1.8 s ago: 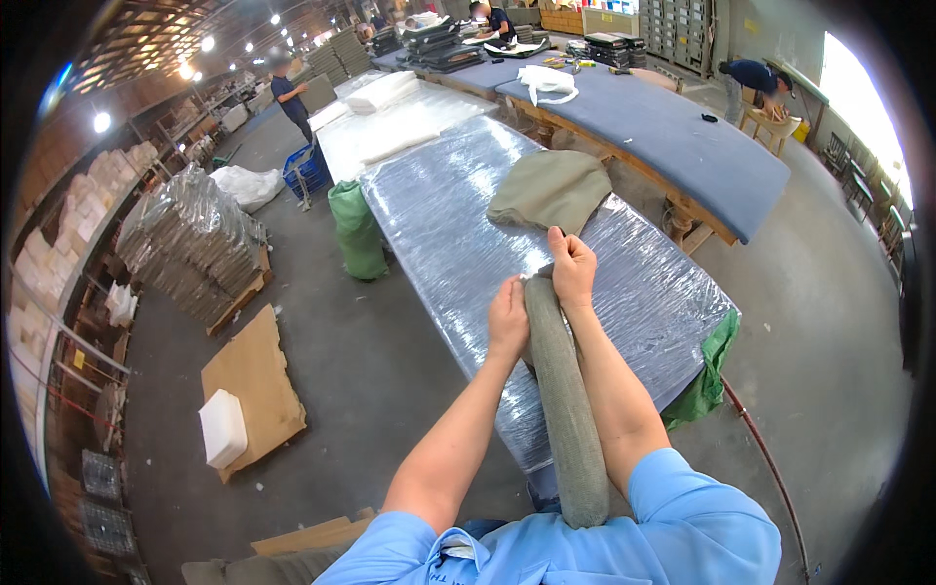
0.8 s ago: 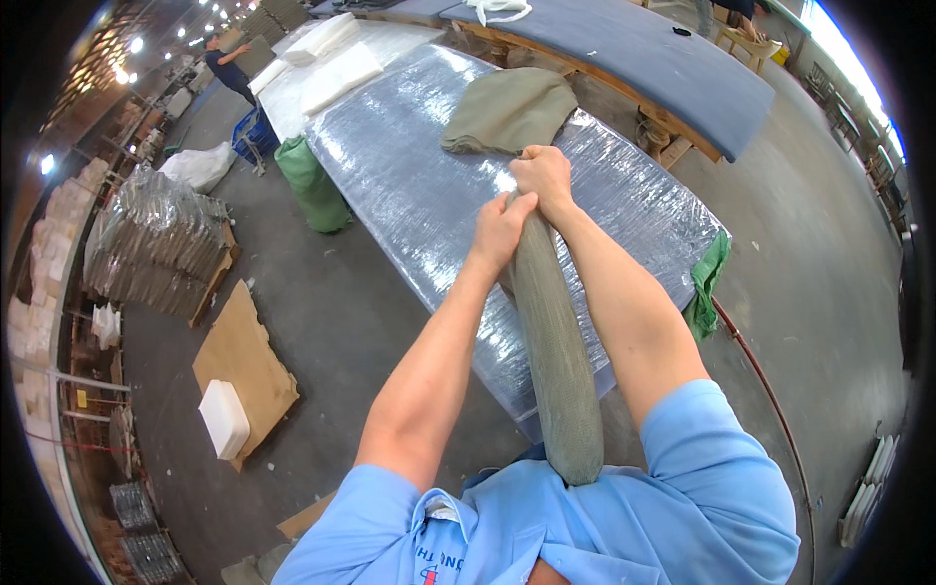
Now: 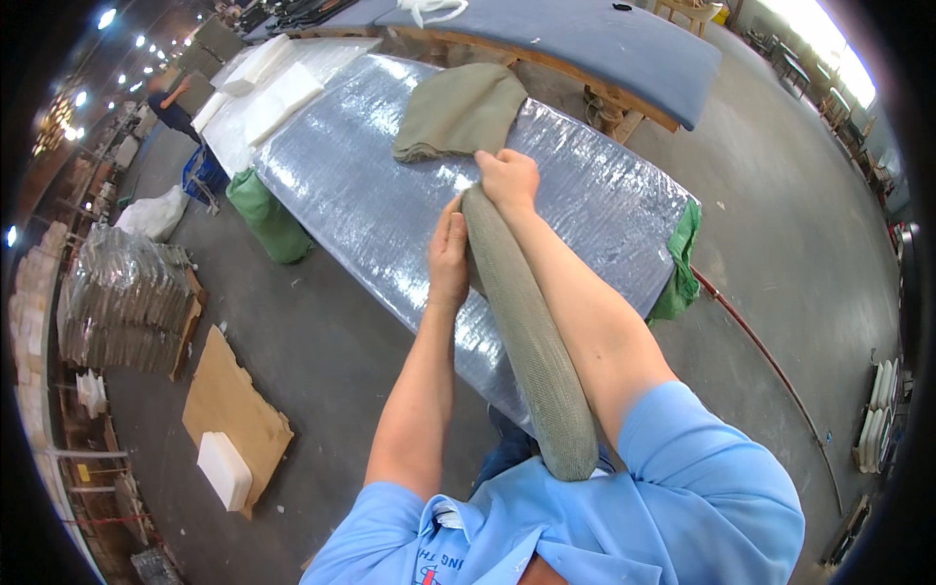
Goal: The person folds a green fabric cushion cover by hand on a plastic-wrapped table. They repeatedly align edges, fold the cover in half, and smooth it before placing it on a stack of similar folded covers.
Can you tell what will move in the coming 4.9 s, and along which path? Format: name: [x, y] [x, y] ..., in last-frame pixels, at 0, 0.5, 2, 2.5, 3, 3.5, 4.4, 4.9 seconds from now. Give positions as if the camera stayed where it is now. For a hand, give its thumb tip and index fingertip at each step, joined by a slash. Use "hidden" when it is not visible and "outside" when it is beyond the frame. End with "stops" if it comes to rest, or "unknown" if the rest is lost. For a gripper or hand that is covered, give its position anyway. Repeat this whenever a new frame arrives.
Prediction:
green fabric-covered cushion: [529, 333] [517, 319] [510, 313] [521, 315] [470, 385] [523, 383] [574, 404] [563, 422]
left hand: [456, 211]/[468, 193] [441, 183]/[445, 189] [417, 153]/[456, 172] [478, 175]/[483, 186] [348, 343]/[365, 340] [423, 380]/[428, 386] [479, 389]/[469, 386] [500, 372]/[490, 366]
right hand: [479, 152]/[489, 170] [484, 157]/[473, 181] [473, 159]/[468, 162] [457, 144]/[461, 156] [551, 302]/[564, 300] [601, 262]/[574, 277] [539, 317]/[527, 302] [513, 358]/[509, 344]

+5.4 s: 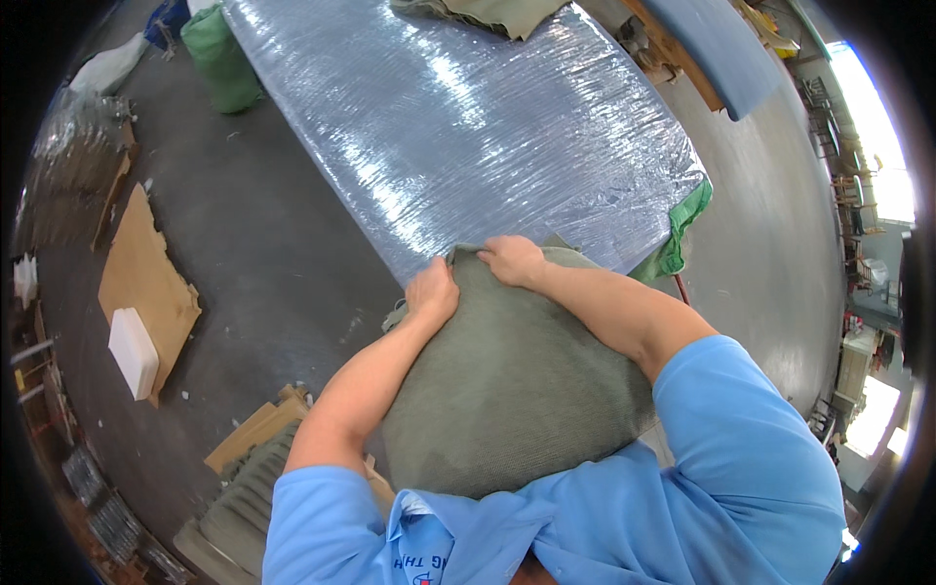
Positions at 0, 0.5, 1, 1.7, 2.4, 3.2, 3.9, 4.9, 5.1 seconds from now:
green fabric-covered cushion: [509, 377] [507, 373] [515, 377] [497, 364] [523, 337] [497, 279] [570, 289] [508, 324] [518, 353]
left hand: [451, 267]/[441, 272] [439, 257]/[430, 259] [443, 256]/[430, 262] [440, 263]/[420, 275] [345, 346]/[372, 350] [283, 320]/[326, 294] [551, 374]/[577, 282] [445, 409]/[403, 357] [485, 455]/[490, 450]
right hand: [479, 252]/[489, 250] [468, 250]/[482, 249] [502, 246]/[515, 248] [501, 243]/[514, 245] [626, 218]/[607, 233] [650, 209]/[609, 211] [604, 273]/[586, 263] [619, 316]/[603, 287] [619, 312]/[603, 303]

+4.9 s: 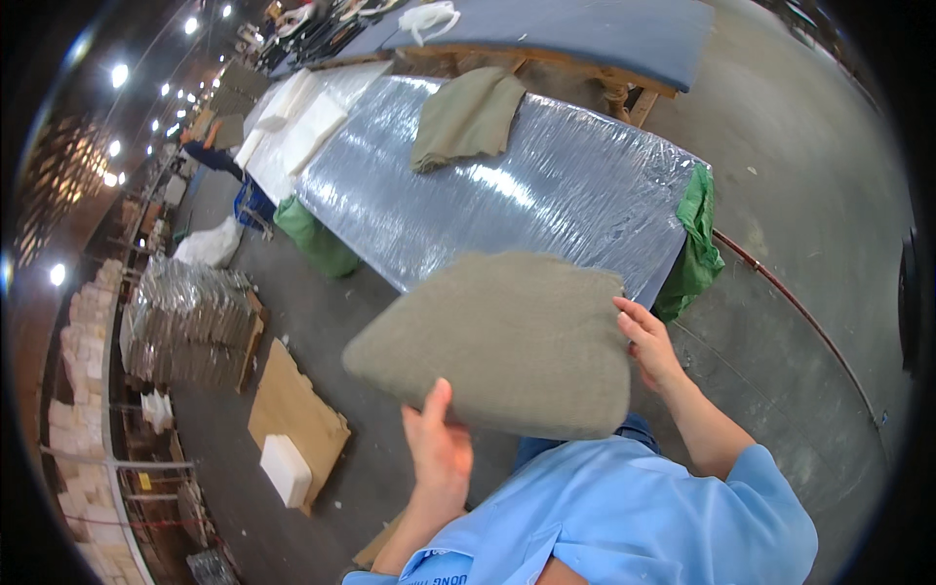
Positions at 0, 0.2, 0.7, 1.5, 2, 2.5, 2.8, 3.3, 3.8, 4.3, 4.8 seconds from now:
green fabric-covered cushion: [505, 344] [542, 372] [561, 372] [564, 385] [562, 389] [552, 380] [535, 373] [553, 354] [540, 327] [473, 265] [483, 261]
left hand: [447, 385]/[432, 367] [507, 438]/[523, 443] [454, 399]/[465, 370] [541, 309]/[538, 299] [532, 289]/[527, 292] [528, 284]/[522, 281] [473, 361]/[483, 348] [461, 343]/[469, 331] [419, 330]/[427, 310] [468, 258]/[450, 225] [465, 242]/[441, 216]
right hand: [618, 318]/[610, 304] [637, 319]/[629, 319] [571, 300]/[573, 289] [569, 289]/[570, 281] [553, 296]/[564, 300] [550, 288]/[560, 288] [557, 287]/[568, 288] [563, 280]/[571, 272] [614, 288]/[612, 305] [490, 227]/[472, 223] [496, 224]/[483, 219]

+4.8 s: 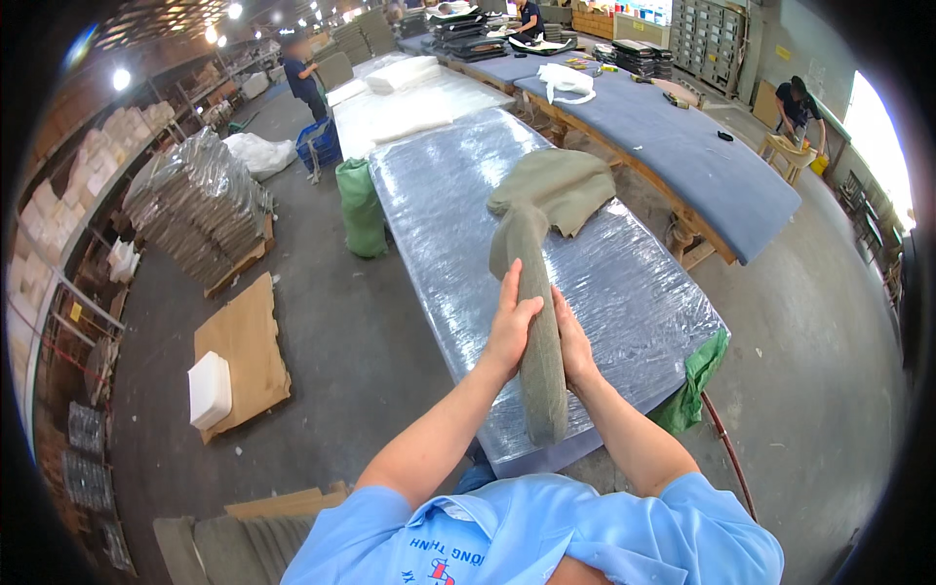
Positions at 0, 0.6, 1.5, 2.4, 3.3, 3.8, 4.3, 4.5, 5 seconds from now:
green fabric-covered cushion: [535, 322] [540, 324] [518, 321] [523, 316] [518, 323] [517, 323] [518, 332] [521, 335] [521, 310]
left hand: [536, 299]/[522, 265] [521, 241]/[515, 221] [490, 222]/[496, 217] [490, 220]/[499, 221] [506, 208]/[512, 223] [498, 211]/[513, 223] [515, 211]/[517, 233] [517, 210]/[519, 233] [484, 184]/[492, 196]
right hand: [565, 298]/[550, 287] [531, 239]/[538, 225] [496, 211]/[508, 194] [516, 201]/[521, 219] [523, 194]/[525, 221] [527, 195]/[525, 224] [533, 205]/[532, 236] [533, 206]/[529, 234] [537, 174]/[523, 173]

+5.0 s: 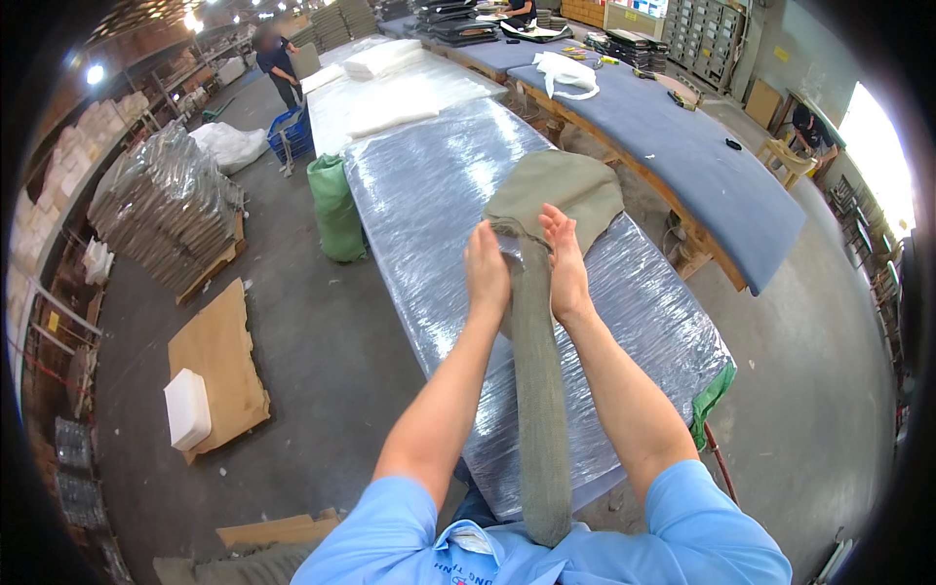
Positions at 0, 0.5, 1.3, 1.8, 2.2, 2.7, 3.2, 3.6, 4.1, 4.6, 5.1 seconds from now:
green fabric-covered cushion: [538, 383] [524, 388] [528, 383] [531, 393] [540, 396] [551, 397] [547, 440] [533, 453] [508, 457] stops
left hand: [495, 221]/[498, 226] [516, 234]/[499, 222] [511, 281]/[495, 260] [523, 319]/[505, 283] [528, 347]/[512, 302] [542, 360]/[527, 313] [537, 455]/[520, 401] [517, 461]/[510, 406] [514, 469]/[491, 414] [489, 418]/[493, 367] [508, 415]/[500, 360]
right hand: [572, 219]/[545, 207] [535, 237]/[514, 219] [550, 266]/[534, 233] [556, 305]/[539, 265] [565, 320]/[547, 286] [583, 353]/[561, 314] [606, 437]/[566, 391] [589, 454]/[560, 403] [556, 489]/[544, 417] [567, 401]/[536, 355] [545, 410]/[534, 360]

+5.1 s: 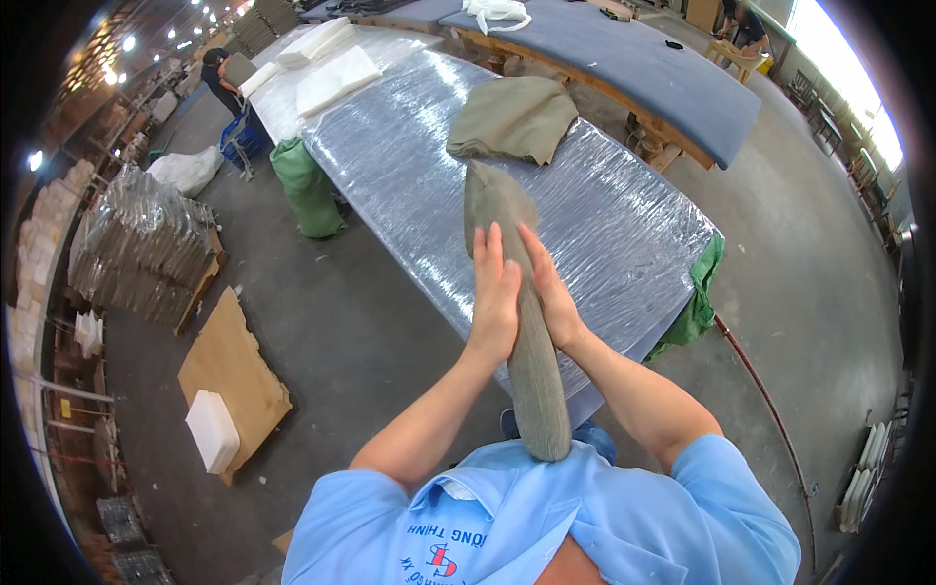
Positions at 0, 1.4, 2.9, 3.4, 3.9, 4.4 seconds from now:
green fabric-covered cushion: [526, 314] [525, 306] [511, 302] [509, 295] [515, 306] [512, 292]
left hand: [512, 266]/[492, 228] [513, 370]/[502, 304] [447, 179]/[467, 173] [446, 154]/[473, 161] [475, 148]/[491, 155] [465, 156]/[489, 153]
right hand: [545, 258]/[523, 228] [585, 317]/[550, 286] [515, 160]/[507, 156] [490, 128]/[482, 157] [503, 145]/[495, 175] [496, 122]/[484, 118]

